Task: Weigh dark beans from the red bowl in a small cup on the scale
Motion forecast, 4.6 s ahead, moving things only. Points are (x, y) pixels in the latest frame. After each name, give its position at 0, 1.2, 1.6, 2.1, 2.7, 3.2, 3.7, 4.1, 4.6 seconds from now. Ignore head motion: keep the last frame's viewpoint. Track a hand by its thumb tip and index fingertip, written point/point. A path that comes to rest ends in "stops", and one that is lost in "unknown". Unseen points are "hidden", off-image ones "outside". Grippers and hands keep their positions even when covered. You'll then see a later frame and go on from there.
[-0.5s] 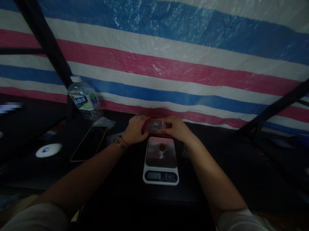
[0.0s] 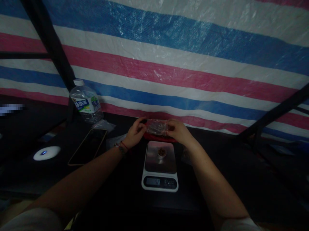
small clear cup: (162, 154) (160, 148) (161, 131) (156, 132) (159, 131) (163, 142) (161, 147) stops
small clear plastic bag: (157, 127) (148, 132) (150, 133) (152, 135) (149, 133) (141, 127) stops
left hand: (145, 127)/(145, 118) (154, 138)/(151, 124) (154, 140)/(153, 129) (157, 144)/(156, 130) (153, 137)/(152, 128) (146, 129)/(144, 122) stops
right hand: (163, 132)/(159, 125) (163, 153)/(157, 148) (159, 138)/(157, 125) (157, 137)/(153, 125) (162, 136)/(156, 129) (164, 146)/(155, 141) (158, 149)/(152, 138) (154, 135)/(150, 129) (161, 129)/(157, 128)

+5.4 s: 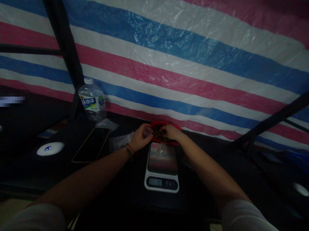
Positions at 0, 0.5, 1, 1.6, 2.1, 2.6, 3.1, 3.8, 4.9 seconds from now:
small clear cup: (162, 149) (162, 149) (165, 148) (166, 148) (167, 149) (158, 132) (154, 132) stops
small clear plastic bag: (147, 132) (156, 147) (159, 148) hidden hidden hidden hidden hidden hidden
pinch of dark beans: hidden hidden hidden hidden hidden hidden (160, 128) (158, 130) (165, 134)
left hand: (151, 135)/(151, 128) (159, 153)/(161, 141) (162, 154)/(162, 145) (167, 153)/(165, 145) (170, 155)/(167, 144) (160, 135)/(157, 132) (157, 135)/(156, 131) (157, 136)/(155, 132) (156, 134)/(154, 130)

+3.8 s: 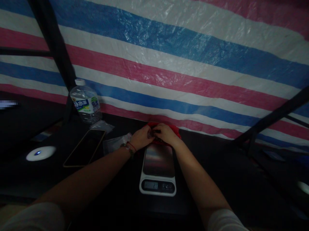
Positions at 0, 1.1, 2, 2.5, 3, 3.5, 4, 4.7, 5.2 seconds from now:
pinch of dark beans: (154, 131) (162, 134) (162, 133) (155, 129) (153, 131) (156, 132) (158, 133) (160, 130) (153, 132)
right hand: (154, 134)/(151, 133) (162, 139)/(161, 135) (164, 135)/(160, 133) (157, 129)/(153, 129) (154, 132)/(150, 131) (157, 134)/(154, 132) (159, 136)/(155, 134) (161, 131)/(158, 130) (155, 132)/(151, 133)

